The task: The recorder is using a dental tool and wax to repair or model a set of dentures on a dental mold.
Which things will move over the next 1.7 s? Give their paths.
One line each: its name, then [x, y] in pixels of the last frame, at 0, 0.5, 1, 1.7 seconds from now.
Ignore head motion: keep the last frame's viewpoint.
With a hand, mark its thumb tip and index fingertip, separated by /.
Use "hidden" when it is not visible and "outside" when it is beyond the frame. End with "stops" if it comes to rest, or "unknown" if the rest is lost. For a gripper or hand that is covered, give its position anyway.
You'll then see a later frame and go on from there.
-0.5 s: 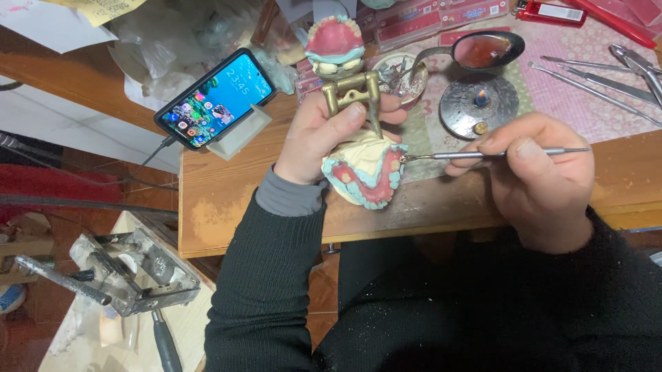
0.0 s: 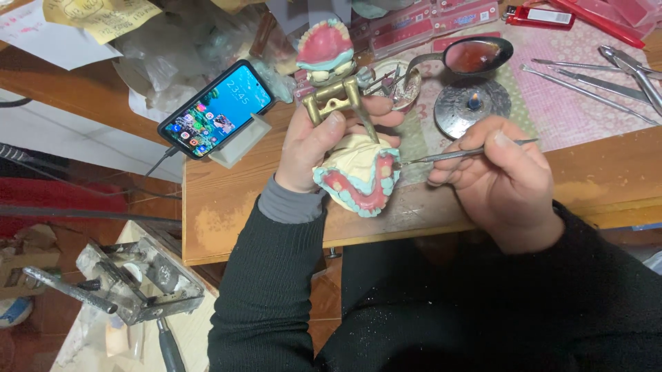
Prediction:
metal dental wax spatula: [471, 152] [467, 150] [488, 133] [484, 139]
left hand: [340, 120]/[359, 84] [344, 119]/[366, 88] [347, 117]/[372, 97] [354, 120]/[375, 109]
right hand: [494, 138]/[471, 146] [491, 137]/[469, 144] [519, 118]/[495, 125] [499, 128]/[482, 136]

